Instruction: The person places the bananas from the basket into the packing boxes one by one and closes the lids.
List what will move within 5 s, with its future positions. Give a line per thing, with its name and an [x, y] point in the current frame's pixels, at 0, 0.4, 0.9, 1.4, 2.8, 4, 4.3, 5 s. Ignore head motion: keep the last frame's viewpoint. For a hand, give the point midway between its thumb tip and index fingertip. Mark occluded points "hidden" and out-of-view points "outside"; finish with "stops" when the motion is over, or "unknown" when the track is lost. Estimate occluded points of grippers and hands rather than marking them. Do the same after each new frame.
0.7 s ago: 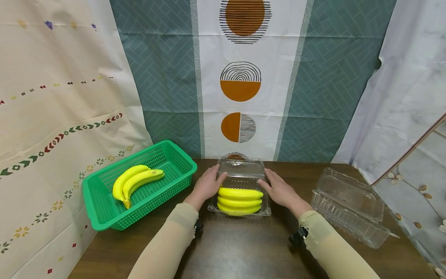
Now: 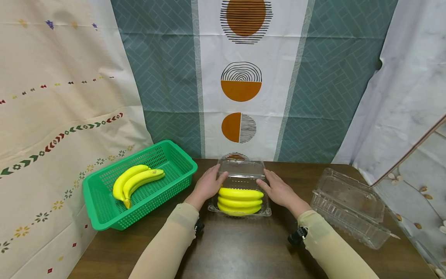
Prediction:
left hand: [221, 169] [221, 168] [221, 168] [220, 166] [219, 160] [216, 159] stops

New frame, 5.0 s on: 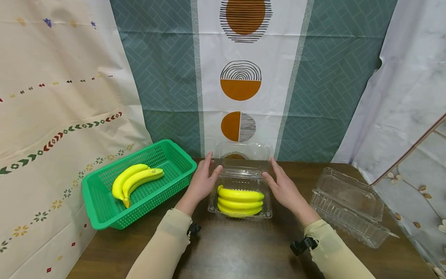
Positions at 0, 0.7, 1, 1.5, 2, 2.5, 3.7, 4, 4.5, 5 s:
left hand: [214, 160] [214, 162] [213, 163] [214, 167] [214, 170] [213, 171] [213, 173] [211, 172] [211, 174] [213, 177]
right hand: [266, 165] [266, 167] [267, 169] [268, 171] [268, 173] [268, 173] [269, 176] [270, 177] [271, 179] [269, 181]

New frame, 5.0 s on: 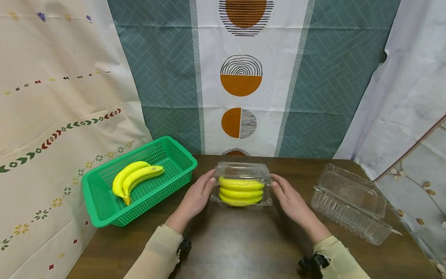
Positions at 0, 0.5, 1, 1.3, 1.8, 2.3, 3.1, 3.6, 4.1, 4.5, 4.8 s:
left hand: [213, 174] [214, 177] [216, 178] [216, 180] [217, 181] [217, 182] [213, 185] [212, 190] [212, 194] stops
right hand: [270, 179] [268, 182] [267, 183] [266, 184] [265, 184] [265, 185] [267, 187] [269, 187] [268, 193] [269, 201] [269, 201]

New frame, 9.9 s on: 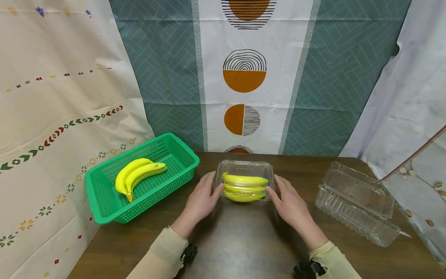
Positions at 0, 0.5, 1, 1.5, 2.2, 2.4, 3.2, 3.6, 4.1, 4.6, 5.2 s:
clear plastic clamshell box: [245, 181] [244, 182] [244, 182] [244, 182] [245, 182] [245, 181] [244, 181] [242, 181] [241, 179] [240, 176] [238, 174]
bunch of yellow bananas: [245, 188] [245, 188] [245, 188] [245, 188] [244, 188] [244, 188] [244, 188] [242, 187] [241, 185] [240, 183] [237, 180]
left hand: [217, 179] [220, 177] [223, 179] [228, 183] [232, 188] stops
right hand: [269, 182] [266, 183] [259, 186] [256, 190] unknown

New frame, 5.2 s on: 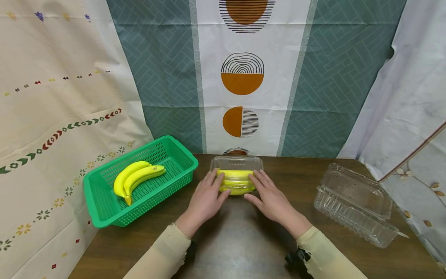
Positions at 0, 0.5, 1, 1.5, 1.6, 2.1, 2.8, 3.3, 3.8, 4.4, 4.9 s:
clear plastic clamshell box: [236, 176] [235, 174] [234, 172] [233, 171] [233, 170] [231, 169] [230, 166] stops
bunch of yellow bananas: [236, 182] [235, 180] [234, 178] [233, 176] [232, 175] [231, 174] [229, 171] stops

